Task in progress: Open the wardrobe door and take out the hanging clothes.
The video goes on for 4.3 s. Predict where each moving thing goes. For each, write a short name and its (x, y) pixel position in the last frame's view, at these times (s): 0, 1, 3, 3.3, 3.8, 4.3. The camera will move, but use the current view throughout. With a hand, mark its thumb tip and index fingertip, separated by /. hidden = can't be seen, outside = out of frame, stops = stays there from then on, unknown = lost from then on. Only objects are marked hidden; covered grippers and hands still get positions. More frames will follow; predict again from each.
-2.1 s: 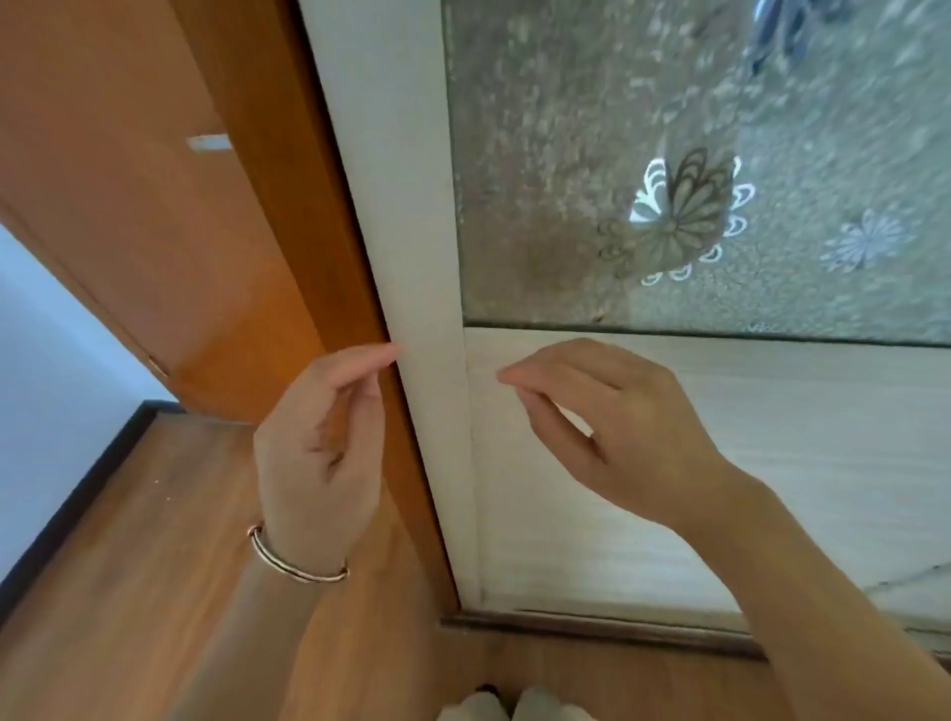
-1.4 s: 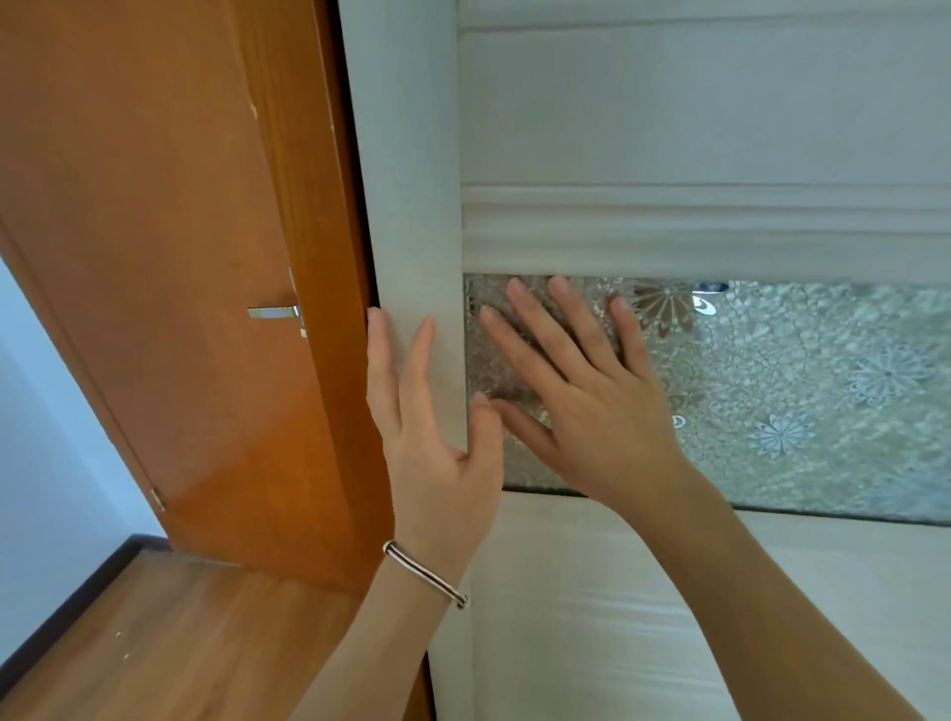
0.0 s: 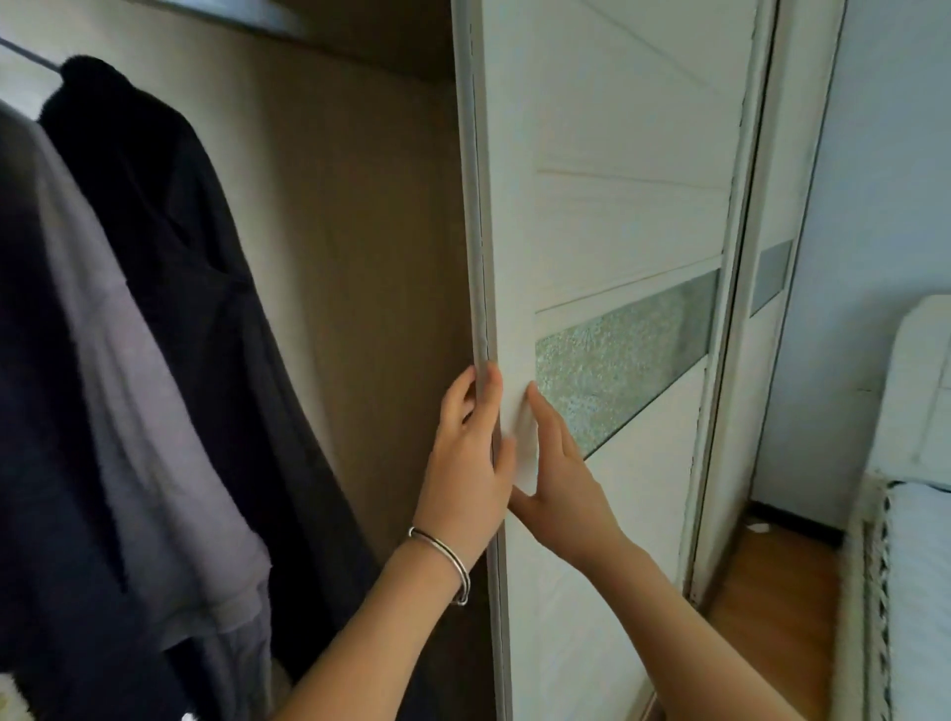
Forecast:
white sliding wardrobe door: (609, 357) (673, 317) hidden hidden hidden hidden
black trousers on purple hanger: (208, 342) hidden (98, 265) (105, 368) outside hidden
gray top on blue hanger: (141, 431) hidden outside outside hidden hidden
left hand: (514, 424)/(502, 351) (621, 367)/(606, 311) outside outside unknown
right hand: (476, 468)/(528, 375) (592, 391)/(629, 333) outside outside unknown

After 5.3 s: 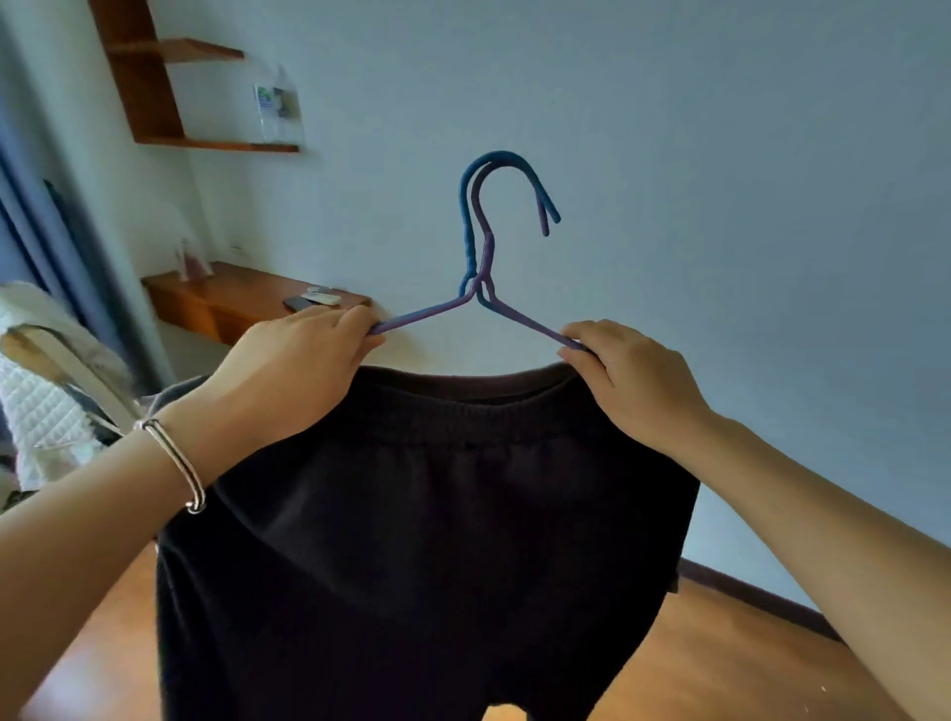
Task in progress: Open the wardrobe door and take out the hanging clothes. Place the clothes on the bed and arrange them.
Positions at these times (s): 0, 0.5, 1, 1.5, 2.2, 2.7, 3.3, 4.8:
black trousers on purple hanger: (431, 572) (406, 407) (114, 369) outside outside outside outside outside
gray top on blue hanger: (475, 387) (319, 334) (187, 425) (14, 394) outside outside outside outside
left hand: (386, 321)/(379, 314) (245, 300)/(230, 305) outside outside outside outside outside outside
right hand: (567, 336)/(559, 322) (381, 263)/(374, 263) (73, 229)/(66, 233) outside outside outside outside outside

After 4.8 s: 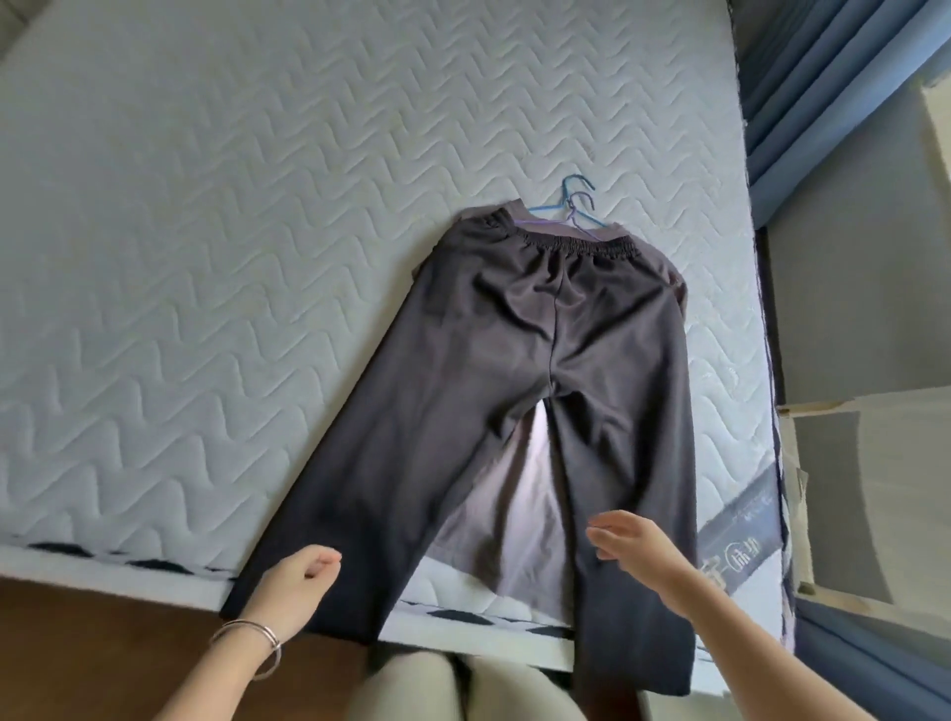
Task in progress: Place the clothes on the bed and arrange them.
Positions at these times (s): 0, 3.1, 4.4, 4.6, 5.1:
left hand: (336, 571)/(345, 566) outside outside outside unknown
right hand: (588, 536)/(585, 529) outside outside outside unknown

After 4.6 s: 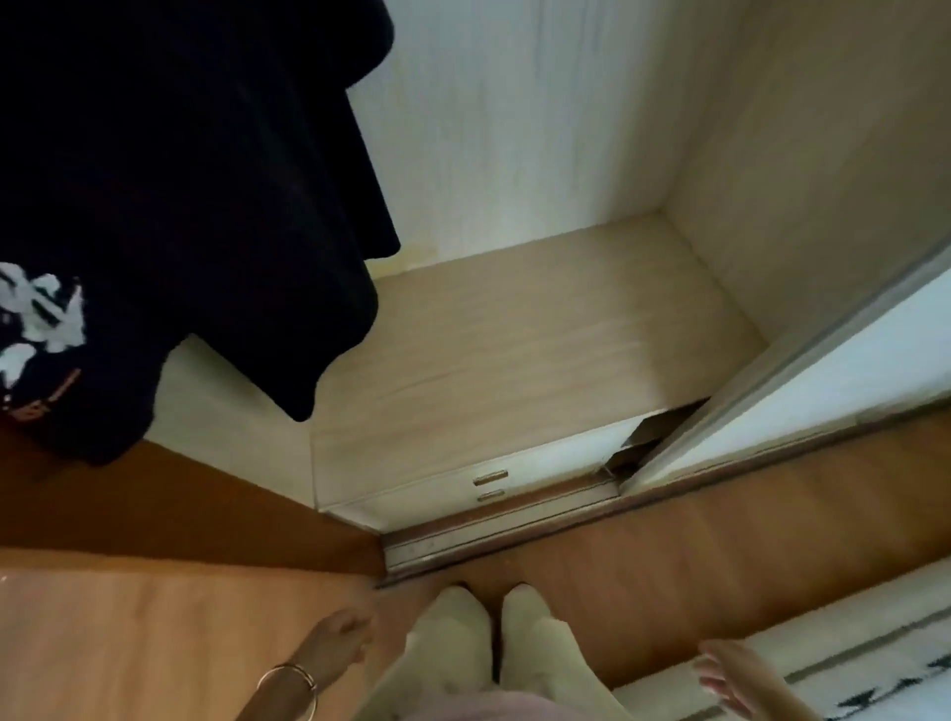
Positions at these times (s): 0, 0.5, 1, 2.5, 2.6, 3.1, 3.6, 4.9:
left hand: (374, 626)/(377, 634) outside unknown
right hand: (706, 660)/(704, 661) outside unknown

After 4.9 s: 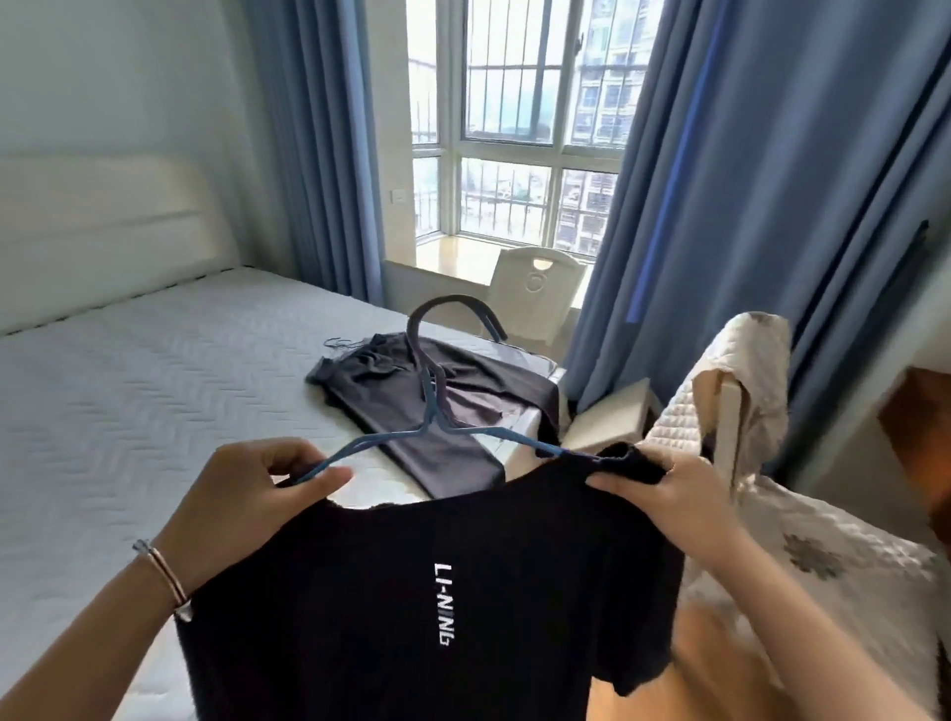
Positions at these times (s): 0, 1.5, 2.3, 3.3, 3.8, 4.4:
black LI-NING T-shirt on blue hanger: (431, 624) (270, 381) (256, 447) (268, 450) (274, 429) (296, 424)
navy shorts on purple hanger: hidden (338, 334) (332, 402) (251, 391) (251, 391) (276, 417)
left hand: (353, 473)/(332, 483) (167, 305)/(161, 315) (185, 406)/(176, 413) (202, 432)/(185, 434) (203, 399)/(199, 412) (242, 392)/(244, 394)
right hand: (576, 481)/(593, 480) (285, 293)/(296, 297) (262, 377)/(266, 366) (283, 378)/(289, 387) (298, 362)/(298, 374) (313, 366)/(322, 382)

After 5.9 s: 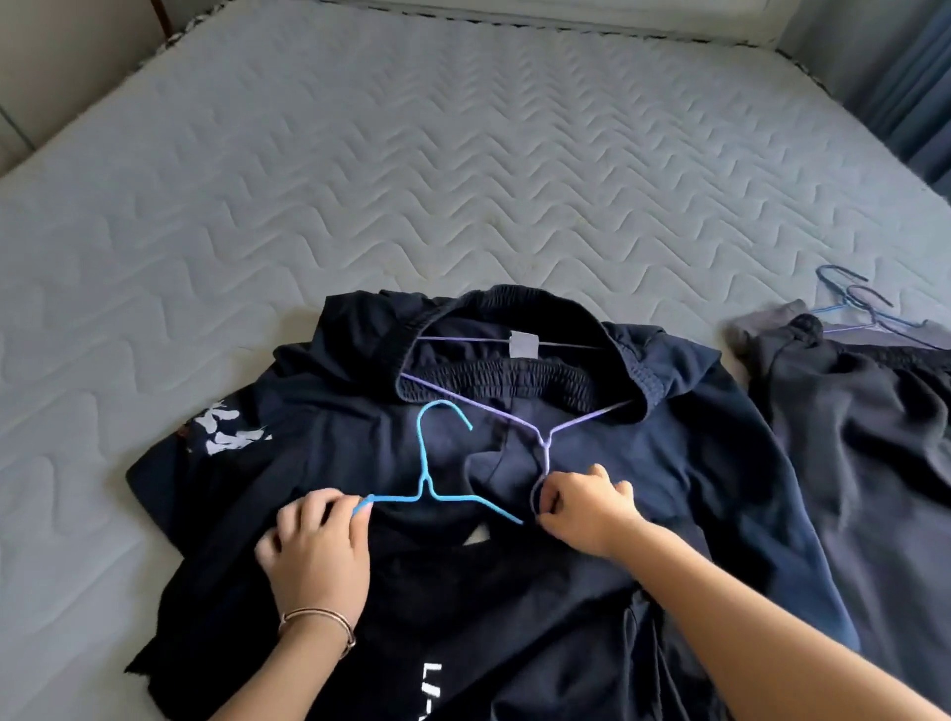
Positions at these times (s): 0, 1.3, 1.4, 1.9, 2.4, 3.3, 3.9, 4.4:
black LI-NING T-shirt on blue hanger: (475, 654) (457, 516) (461, 512) (490, 534) (465, 575) hidden hidden hidden
navy shorts on purple hanger: (498, 453) (513, 421) (510, 413) (507, 369) (511, 377) stops
left hand: (368, 509)/(363, 519) (401, 441)/(391, 454) (401, 440)/(393, 454) (403, 443)/(393, 461) (405, 442)/(388, 474) unknown
right hand: (539, 510)/(538, 514) (588, 250)/(615, 200) (599, 233)/(614, 213) (533, 254)/(547, 219) (474, 362)/(484, 336) unknown

